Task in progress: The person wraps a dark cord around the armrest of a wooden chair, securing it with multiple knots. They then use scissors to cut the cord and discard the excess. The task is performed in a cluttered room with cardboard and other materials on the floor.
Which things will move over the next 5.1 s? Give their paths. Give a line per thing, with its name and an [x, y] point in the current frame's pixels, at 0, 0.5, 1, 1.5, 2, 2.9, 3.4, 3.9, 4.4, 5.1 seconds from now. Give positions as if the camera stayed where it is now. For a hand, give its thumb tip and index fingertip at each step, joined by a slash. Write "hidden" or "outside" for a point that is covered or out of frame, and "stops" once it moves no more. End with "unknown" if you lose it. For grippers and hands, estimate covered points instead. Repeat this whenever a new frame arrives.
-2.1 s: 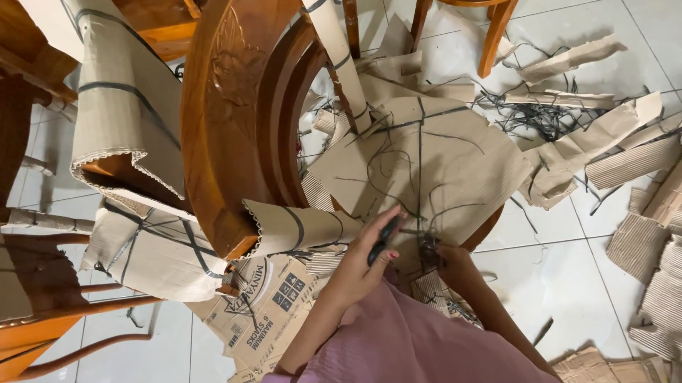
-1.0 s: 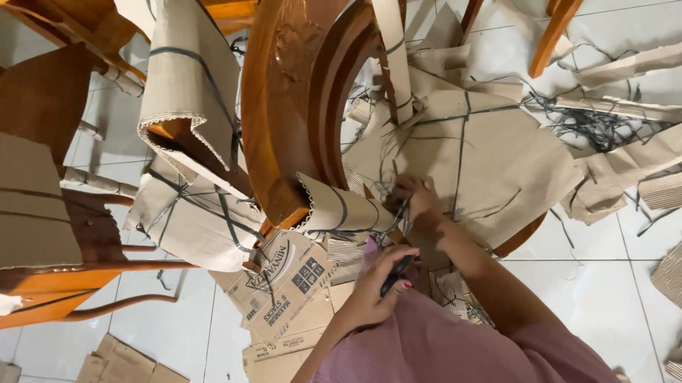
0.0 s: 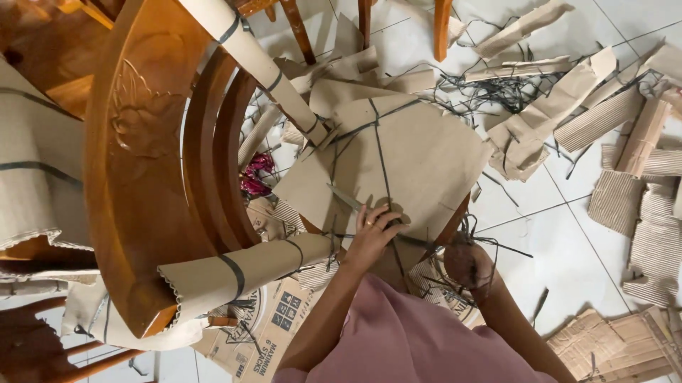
tangled bundle of dark cord: [465, 255] [459, 225] [471, 251] [478, 250] [541, 266] [581, 242] [592, 270] [575, 246] [489, 242] [460, 234]
left hand: [390, 234]/[403, 225] [435, 262]/[435, 244] [454, 248]/[449, 258] [440, 255]/[428, 270] [506, 256]/[496, 259] [485, 254]/[485, 260] [512, 263]/[505, 271] [517, 286]/[509, 288] [420, 275]/[414, 278] [420, 215]/[413, 239]
right hand: [454, 252]/[460, 254] [446, 212]/[450, 226] [455, 269]/[457, 272] [466, 242]/[461, 258] [519, 272]/[511, 278] [578, 230]/[572, 241] [592, 258]/[592, 272] [557, 239]/[566, 255] [488, 257]/[504, 261] [457, 241]/[454, 219]

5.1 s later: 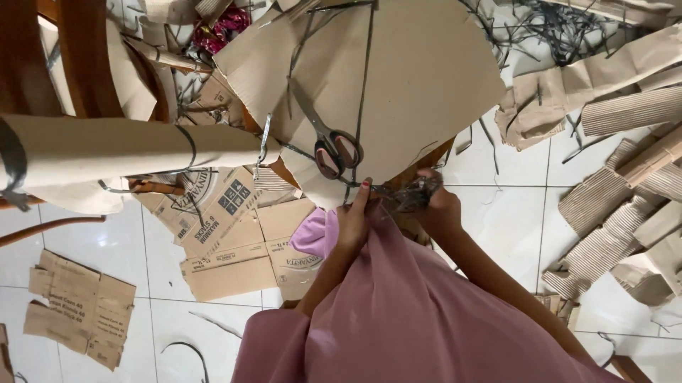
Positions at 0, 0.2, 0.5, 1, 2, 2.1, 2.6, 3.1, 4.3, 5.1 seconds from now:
tangled bundle of dark cord: [413, 194] [398, 204] [409, 240] [450, 234] [464, 265] [475, 258] [573, 263] [571, 231] [506, 174] [506, 174]
left hand: [371, 168]/[362, 184] [370, 168]/[367, 178] [370, 171]/[360, 173] [367, 180]/[362, 194] [489, 277]/[490, 280] [513, 275]/[513, 282] [575, 249]/[563, 247] [594, 208]/[574, 222] [680, 165]/[666, 151] [647, 216]/[632, 214]
right hand: [407, 200]/[415, 176] [384, 229]/[396, 232] [403, 262]/[416, 247] [459, 267]/[466, 262] [511, 304]/[510, 298] [523, 298]/[522, 293] [671, 255]/[644, 262] outside/[681, 220] [611, 215]/[613, 209] [590, 203]/[584, 203]

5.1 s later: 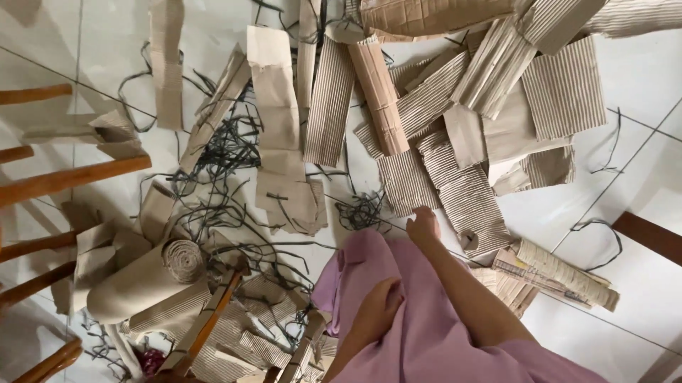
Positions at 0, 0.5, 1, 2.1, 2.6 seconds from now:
wide corrugated cardboard sheet: [407, 181] [407, 181] [422, 173] [270, 287] [292, 293]
left hand: [400, 292]/[402, 281] [383, 254]/[384, 241] [375, 250]/[378, 236] [201, 310]/[209, 301] [197, 362]/[201, 341]
right hand: [411, 218]/[413, 211] [379, 180]/[399, 180] [406, 173]/[413, 165] [389, 254]/[353, 255] [383, 222]/[397, 193]

